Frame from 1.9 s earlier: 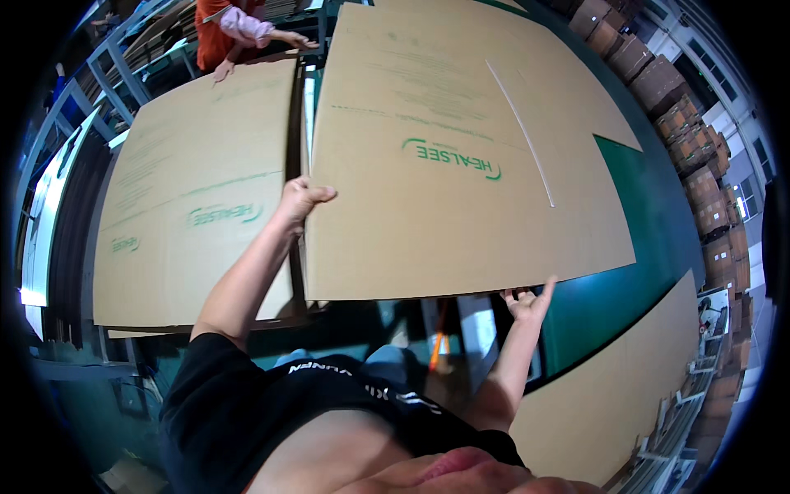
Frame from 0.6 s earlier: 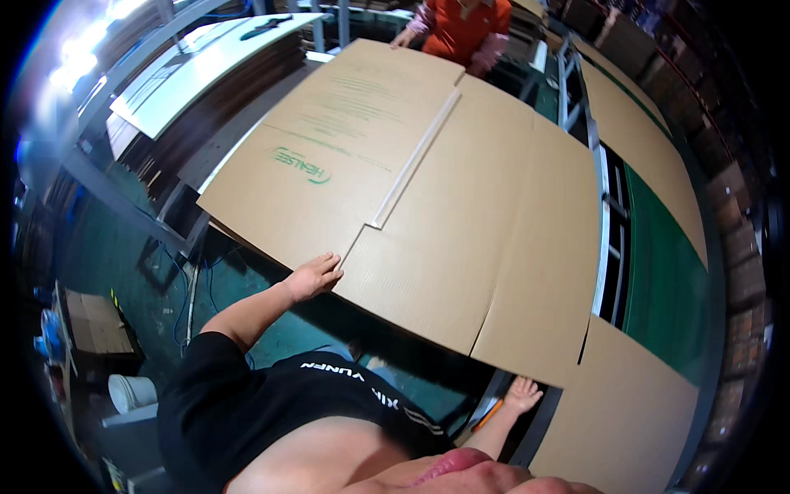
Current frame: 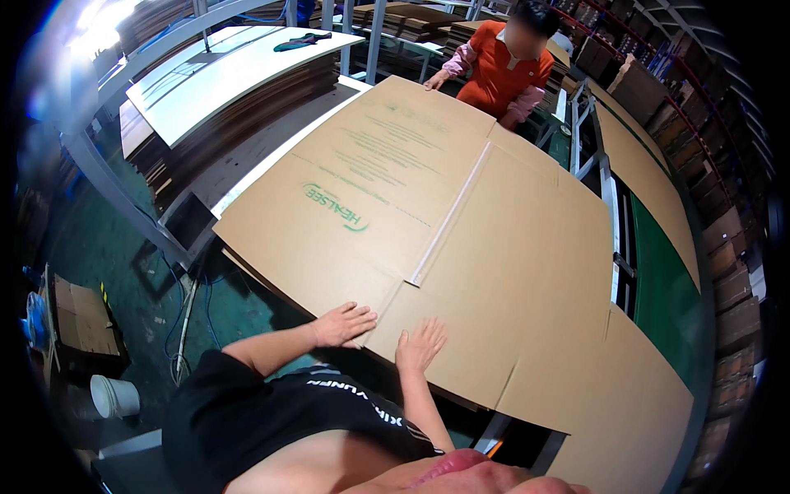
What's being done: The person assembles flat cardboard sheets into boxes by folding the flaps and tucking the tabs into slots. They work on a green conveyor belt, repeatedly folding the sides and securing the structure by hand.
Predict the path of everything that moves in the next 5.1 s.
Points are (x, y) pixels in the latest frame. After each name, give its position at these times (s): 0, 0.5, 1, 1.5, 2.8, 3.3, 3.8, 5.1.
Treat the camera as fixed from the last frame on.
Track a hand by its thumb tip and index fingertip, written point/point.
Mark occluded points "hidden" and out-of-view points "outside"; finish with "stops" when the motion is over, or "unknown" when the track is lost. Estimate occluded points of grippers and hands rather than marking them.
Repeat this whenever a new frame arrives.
printed brown cardboard box blank: (432, 247) (426, 230) (434, 239) (435, 262) (414, 268) (407, 272) (420, 262) (414, 239)
left hand: (358, 349)/(373, 323) (359, 354)/(370, 324) (365, 347)/(371, 339) (362, 346)/(363, 342) (364, 348)/(367, 322) (364, 349)/(367, 323) (365, 346)/(368, 317) (396, 374)/(399, 371)
right hand: (406, 335)/(426, 318) (396, 337)/(414, 319) (436, 346)/(455, 335) (579, 421)/(588, 419) (386, 359)/(385, 334) (375, 357)/(375, 338) (372, 348)/(372, 327) (442, 343)/(462, 345)

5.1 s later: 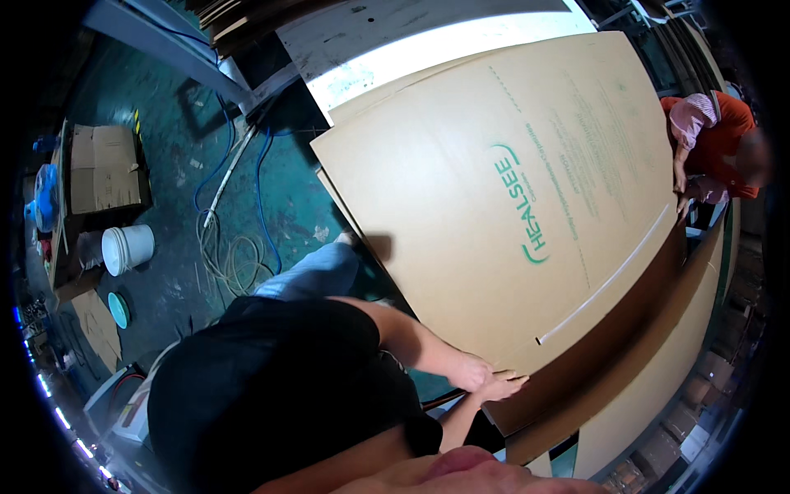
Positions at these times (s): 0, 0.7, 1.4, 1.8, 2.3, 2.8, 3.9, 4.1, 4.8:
printed brown cardboard box blank: (555, 247) (557, 259) (553, 282) (556, 291) (533, 252) (525, 251) (549, 243) (558, 246) (575, 240)
printed brown cardboard box blank: (654, 389) (654, 389) (654, 389) (654, 389) (654, 389) (654, 389) (654, 389) (654, 389) (644, 406)
left hand: (467, 383)/(470, 379) (468, 382)/(470, 378) (459, 367)/(474, 367) (458, 363)/(466, 365) (459, 363)/(464, 363) (459, 366)/(468, 362) (459, 354)/(490, 349) (457, 352)/(487, 349) (441, 331)/(442, 308)
right hand: (518, 372)/(528, 377) (513, 369)/(526, 374) (551, 463)/(544, 461) (546, 468)/(557, 471) (481, 374)/(490, 358) (480, 375)/(491, 359) (469, 367)/(487, 355) (473, 376)/(489, 365) (608, 389)/(611, 387)

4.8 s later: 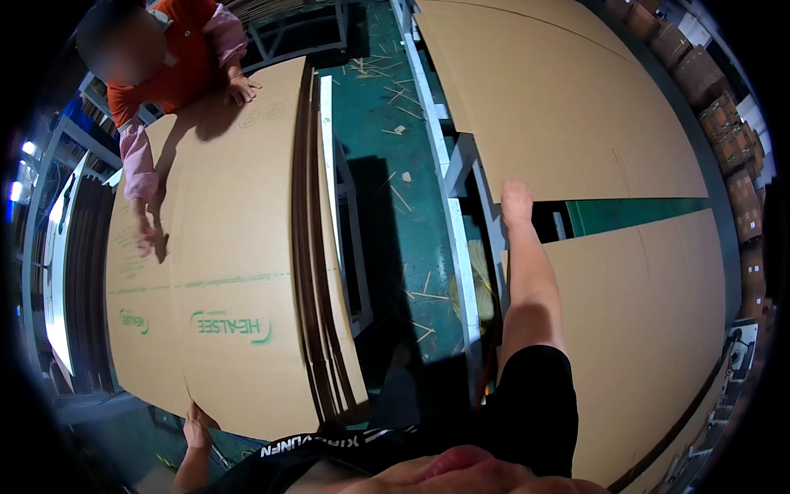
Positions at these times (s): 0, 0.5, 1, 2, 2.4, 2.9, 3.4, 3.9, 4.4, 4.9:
printed brown cardboard box blank: (568, 111) (714, 273) hidden outside (134, 399) (121, 384) (130, 367) (126, 409) (138, 381) (133, 371)
left hand: (201, 414)/(194, 402) (227, 357)/(224, 351) (536, 420)/(545, 411) (276, 417)/(280, 393) (103, 356)/(96, 347) (220, 419)/(214, 406) (218, 420)/(214, 411) (215, 417)/(210, 406) (216, 419)/(210, 409) (211, 423)/(198, 404)
right hand: (511, 191)/(510, 183) (667, 351)/(679, 335) unknown

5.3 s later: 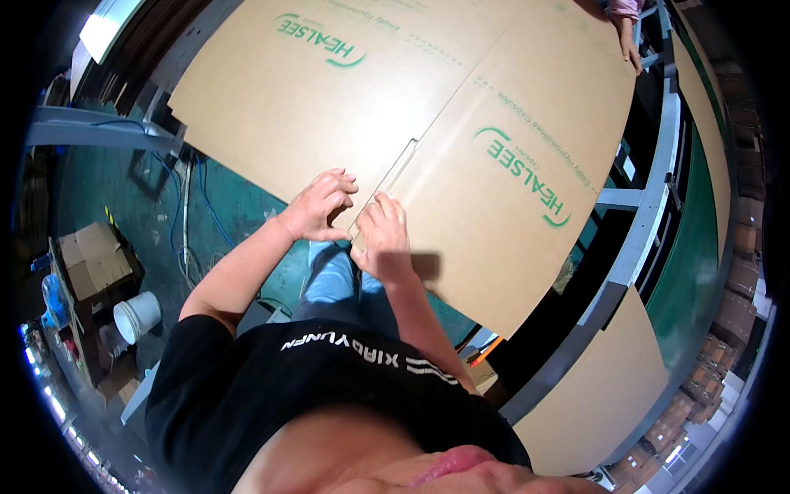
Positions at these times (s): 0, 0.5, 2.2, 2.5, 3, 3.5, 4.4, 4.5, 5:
printed brown cardboard box blank: (420, 123) (409, 122) (518, 167) (518, 167) (518, 167) (518, 167) hidden hidden hidden
printed brown cardboard box blank: (599, 395) (599, 395) (618, 425) (631, 445) (626, 411) (620, 387) (424, 317) (408, 224) (460, 170)
left hand: (353, 237)/(349, 202) (355, 237)/(372, 190) (460, 359)/(481, 358) (489, 367)/(506, 364) (554, 367)/(544, 338) (564, 383)/(567, 375) (146, 110)/(145, 94) (202, 133)/(204, 101) (337, 248)/(360, 234)
right hand: (358, 246)/(360, 225) (361, 241)/(358, 222) (556, 404)/(560, 399) (648, 418)/(641, 409) outside/(618, 488) (549, 438)/(542, 435) (376, 302)/(362, 280) (328, 258)/(317, 246) (568, 377)/(569, 360)

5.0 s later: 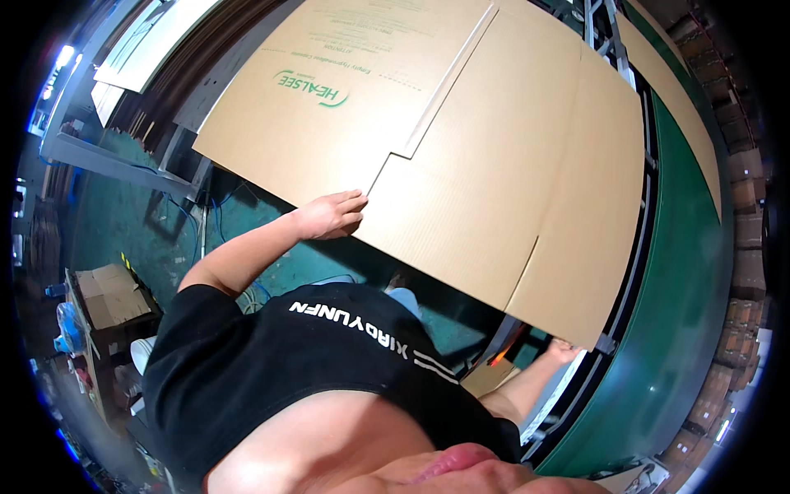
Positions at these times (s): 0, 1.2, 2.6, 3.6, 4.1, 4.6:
printed brown cardboard box blank: (432, 154) (389, 125) (393, 112) (391, 111) (394, 112) (387, 126)
left hand: (346, 229)/(363, 213) (364, 219)/(369, 193) (366, 221)/(369, 184) stops
right hand: (584, 342)/(581, 326) (386, 226)/(375, 193) (371, 220)/(373, 209) (370, 220)/(374, 203) (367, 217)/(371, 198) (367, 221)/(373, 205)

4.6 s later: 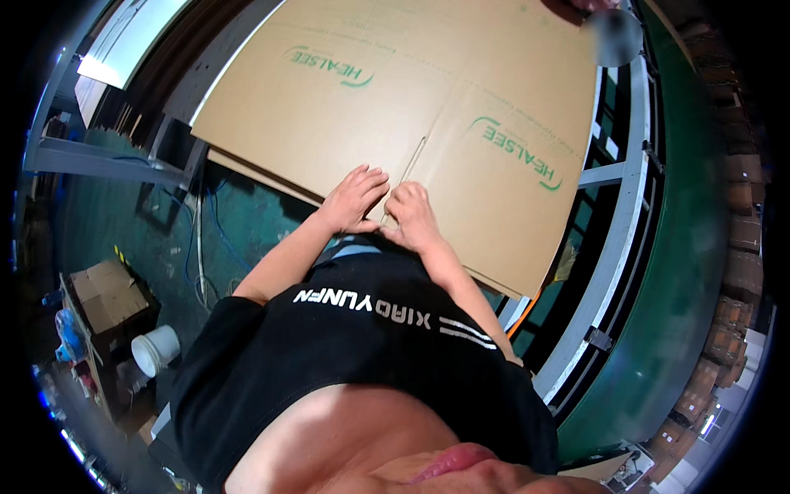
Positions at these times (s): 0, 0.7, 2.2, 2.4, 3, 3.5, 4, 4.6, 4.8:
printed brown cardboard box blank: (407, 123) (436, 82) (529, 163) stops
left hand: (383, 226)/(385, 186) (379, 229)/(398, 196) (379, 218)/(399, 188) (383, 219)/(403, 188) (370, 211)/(394, 185) unknown
right hand: (386, 228)/(393, 213) (498, 170)/(527, 158) (460, 247)/(486, 234) (473, 236)/(495, 223) unknown

